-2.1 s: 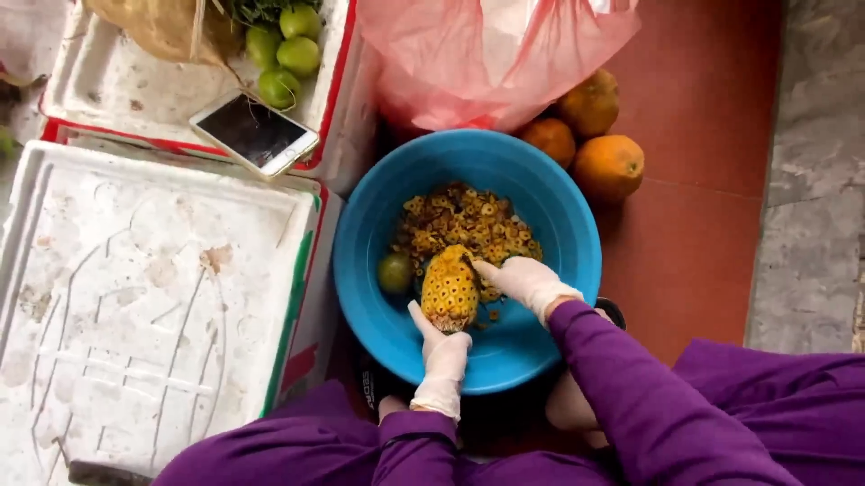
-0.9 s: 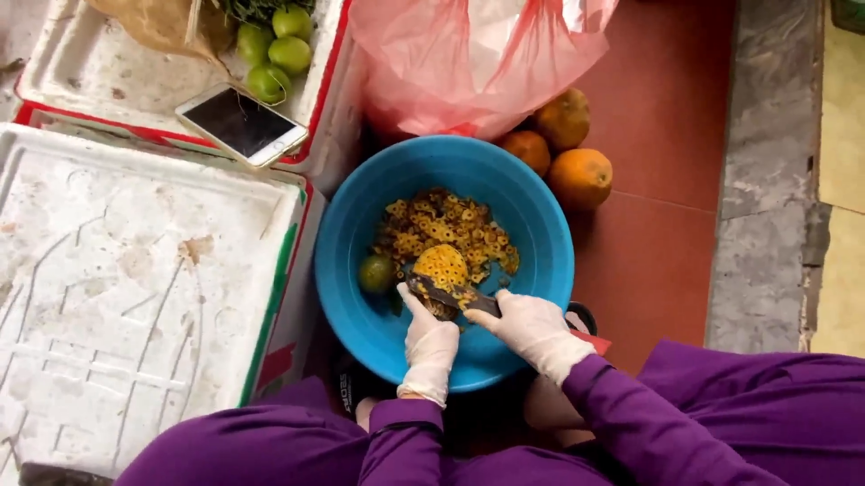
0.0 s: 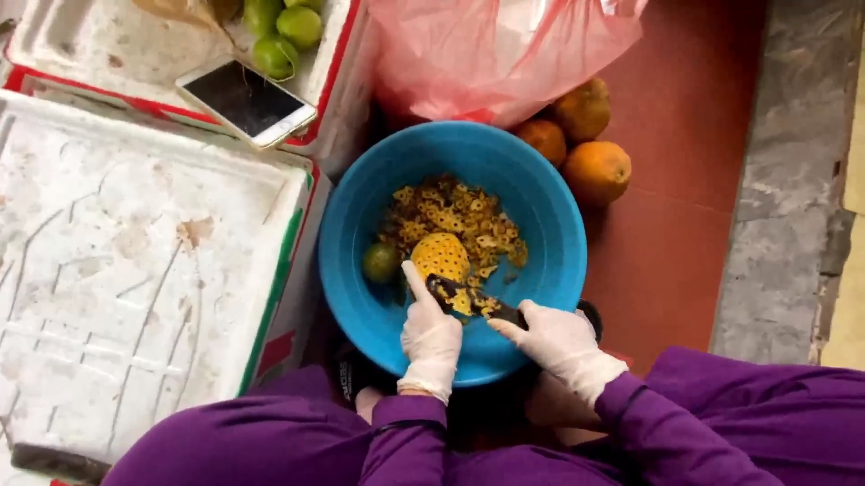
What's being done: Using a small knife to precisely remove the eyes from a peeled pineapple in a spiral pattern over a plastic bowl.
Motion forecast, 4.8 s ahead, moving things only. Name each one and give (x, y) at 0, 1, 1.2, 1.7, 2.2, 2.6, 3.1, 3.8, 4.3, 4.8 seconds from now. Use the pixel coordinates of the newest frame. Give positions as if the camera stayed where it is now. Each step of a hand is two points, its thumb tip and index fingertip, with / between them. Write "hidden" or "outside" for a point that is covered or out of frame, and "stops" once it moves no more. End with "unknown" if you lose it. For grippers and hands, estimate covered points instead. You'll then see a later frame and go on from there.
dark-bladed peeling knife: (495, 309) (477, 267) (498, 254) (482, 273) (496, 282) (479, 291) (481, 269) (489, 278) (503, 307) (485, 290)
left hand: (437, 319)/(401, 265) (434, 321)/(402, 267) (433, 320)/(399, 269) (430, 320)/(397, 271) (433, 323)/(403, 264) (431, 328)/(401, 269) (435, 328)/(405, 269) (465, 308)/(393, 274) (454, 305)/(408, 295) (461, 306)/(418, 292)
right hand: (495, 322)/(523, 321) (470, 267)/(499, 283) (487, 236)/(497, 279) (473, 274)/(503, 289) (497, 283)/(517, 308) (472, 299)/(504, 304) (467, 271)/(499, 285) (480, 270)/(505, 293) (501, 317)/(528, 320) (478, 294)/(510, 302)

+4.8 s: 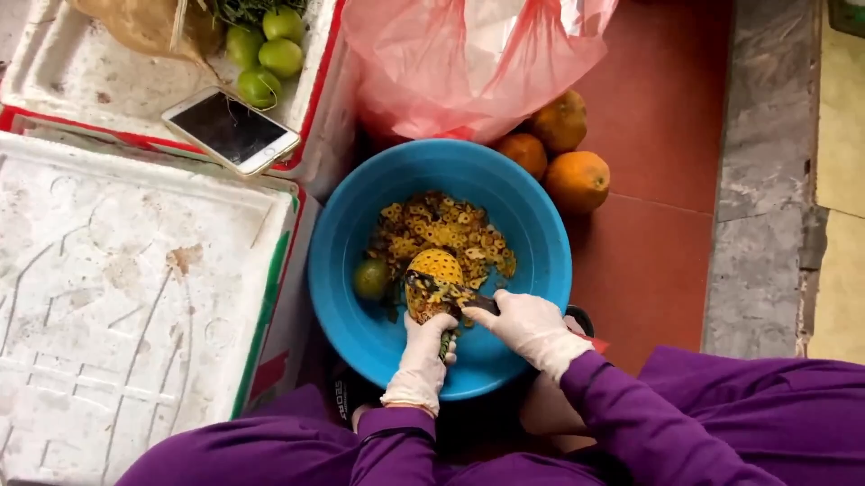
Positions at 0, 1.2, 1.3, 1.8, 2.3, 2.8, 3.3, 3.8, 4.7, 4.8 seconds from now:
dark-bladed peeling knife: (476, 304) (490, 285) (496, 309) (481, 296) (480, 273) (496, 320) (488, 309) (488, 298) (511, 301) (510, 312)
right hand: (468, 308)/(500, 314) (487, 286)/(514, 312) (495, 319)/(520, 323) (476, 304)/(503, 304) (468, 274)/(500, 283) (499, 332)/(522, 331) (484, 317)/(514, 318) (478, 300)/(508, 312) (511, 312)/(539, 321) (507, 325)/(536, 324)

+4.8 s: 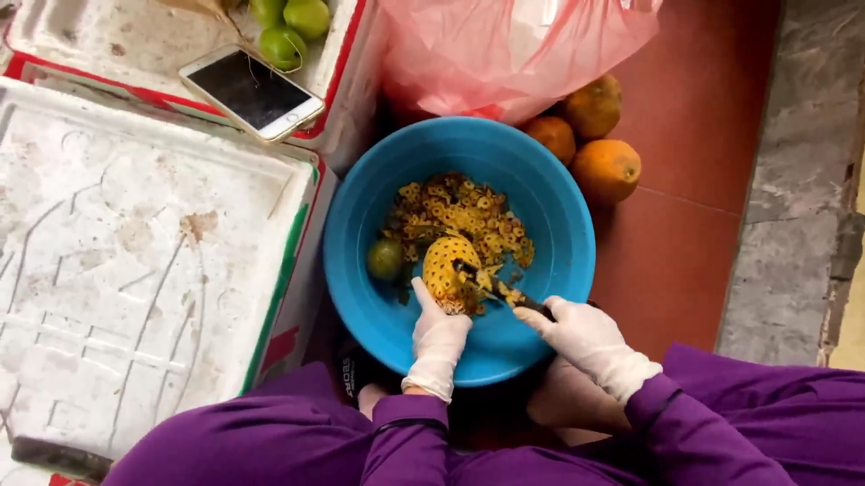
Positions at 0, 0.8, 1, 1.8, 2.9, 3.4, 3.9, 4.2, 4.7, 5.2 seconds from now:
dark-bladed peeling knife: (522, 301) (513, 285) (513, 301) (513, 295) (587, 267) (678, 288) (594, 239) (640, 256) (653, 252) (601, 234)
left hand: (461, 320)/(413, 281) (455, 319)/(414, 275) (456, 318)/(414, 275) (452, 312)/(413, 269) (450, 316)/(402, 274) stops
right hand: (519, 314)/(546, 314) (505, 285)/(533, 305) (511, 312)/(538, 314) (507, 279)/(518, 332) (592, 259)/(602, 292) (696, 279)/(701, 306) (609, 266)/(589, 233) (669, 280)/(630, 254) (657, 279)/(651, 251) (614, 235)/(608, 238)

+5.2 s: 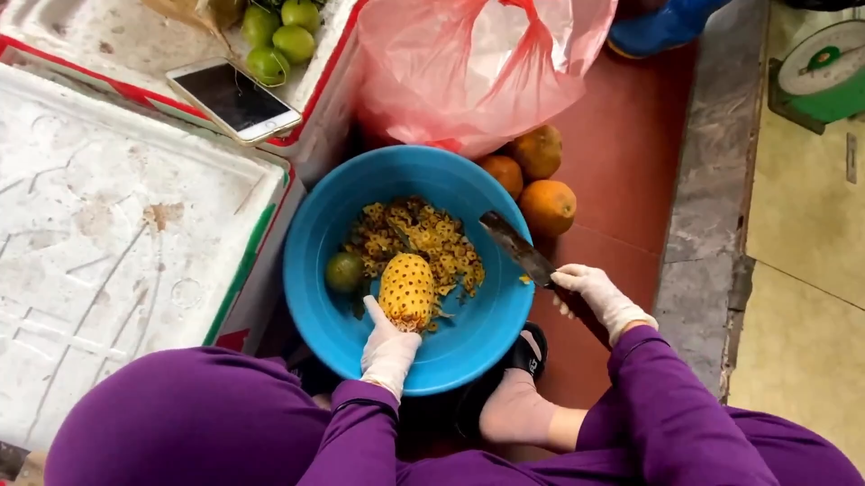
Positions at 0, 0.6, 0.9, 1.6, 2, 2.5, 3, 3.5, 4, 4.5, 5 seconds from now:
yellow peeled pineapple: (406, 292) (409, 290) (408, 287) (404, 279) (399, 262) (428, 251) (438, 291) (396, 290) (469, 313) (526, 262) (448, 222)
dark-bladed peeling knife: (546, 274) (635, 290) (610, 268) (616, 333) (589, 308) (575, 327) (565, 357) (532, 350) (502, 333) (613, 273) (497, 342)
left hand: (408, 340)/(364, 299) (415, 335)/(365, 297) (415, 333)/(364, 296) (412, 328)/(360, 295) (411, 310)/(362, 276) (398, 362)/(389, 276) (403, 427)/(431, 354) (371, 402)/(387, 414) (431, 436)/(424, 327) (474, 417)/(436, 234) (435, 310)/(439, 298)
right hand: (556, 275)/(552, 278) (653, 306)/(637, 290) (611, 280)/(623, 270) (634, 361)/(609, 320) (577, 315)/(598, 262) (577, 355)/(523, 337) (614, 374)/(519, 321) (564, 345)/(499, 334) (546, 299)/(491, 315) (685, 260)/(558, 245) (501, 392)/(511, 327)

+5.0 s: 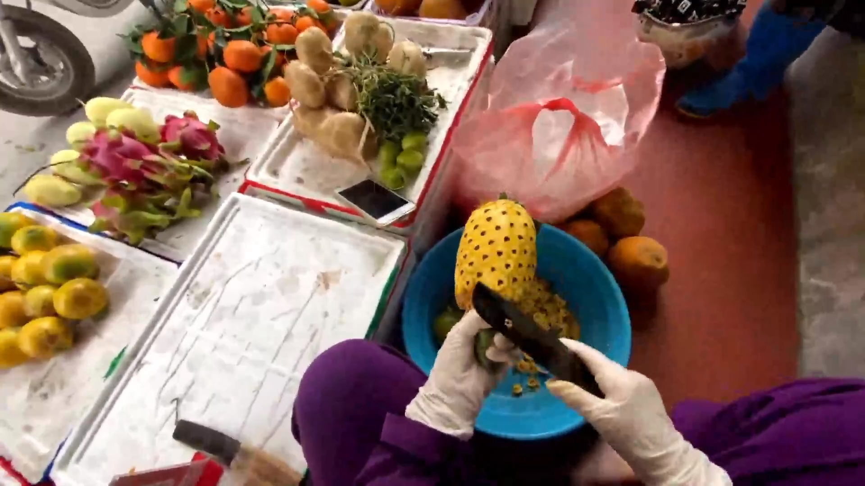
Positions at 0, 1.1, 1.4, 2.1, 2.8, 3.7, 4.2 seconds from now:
yellow peeled pineapple: (495, 257) (480, 266) (481, 267) (486, 270) (492, 273) (516, 289) (491, 272)
dark-bladed peeling knife: (551, 354) (550, 344) (535, 314) (554, 323) (546, 276) (565, 245) (569, 374)
left hand: (492, 317)/(495, 310) (494, 312)/(482, 312) (498, 318)/(484, 317) (494, 326)/(490, 325) (498, 343)/(491, 315) (509, 362)/(506, 319) (485, 329)/(492, 322)
right hand: (558, 394)/(564, 344) (540, 365)/(563, 338) (525, 329)/(548, 315) (546, 345)/(570, 322) (542, 295)/(561, 288) (569, 254)/(565, 284) (561, 396)/(581, 355)

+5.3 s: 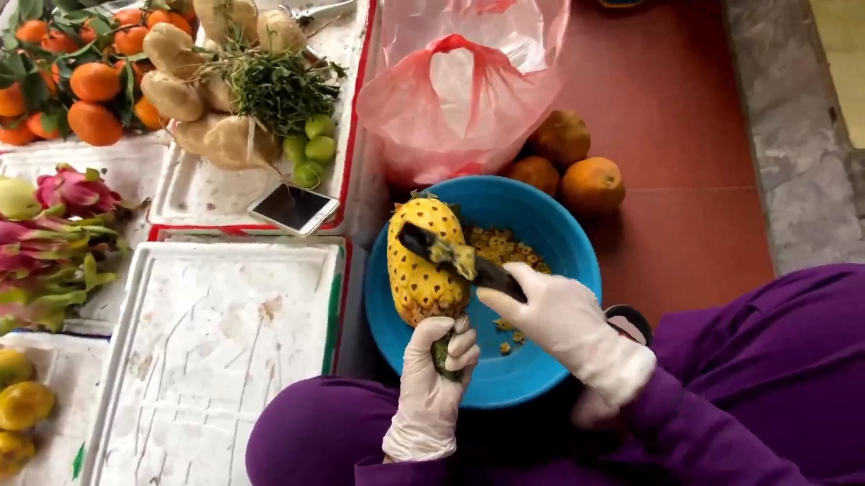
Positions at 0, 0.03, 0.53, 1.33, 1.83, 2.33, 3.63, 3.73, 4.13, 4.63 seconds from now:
yellow peeled pineapple: (427, 261) (431, 261) (438, 265) (449, 271) (454, 272) (451, 269) (432, 261) (428, 262) (433, 267) (423, 263)
dark-bladed peeling knife: (495, 277) (491, 269) (501, 265) (521, 250) (526, 260) (545, 278) (547, 338) (539, 332) (484, 263) (534, 342)
left hand: (447, 326)/(453, 313) (449, 327)/(455, 318) (453, 334)/(461, 334) (451, 356)/(468, 327) (460, 352)/(471, 316) (458, 351)/(472, 317) (444, 333)/(451, 317) (445, 335)/(449, 317) (449, 334)/(454, 335) (430, 327)/(443, 307)
right hand: (490, 301)/(507, 284) (486, 290)/(503, 278) (493, 284)/(515, 262) (534, 255)/(516, 271) (515, 282)/(533, 256) (540, 303)/(562, 268) (538, 367)/(553, 312) (532, 362)/(550, 308) (479, 283)/(497, 267) (533, 371)/(543, 323)

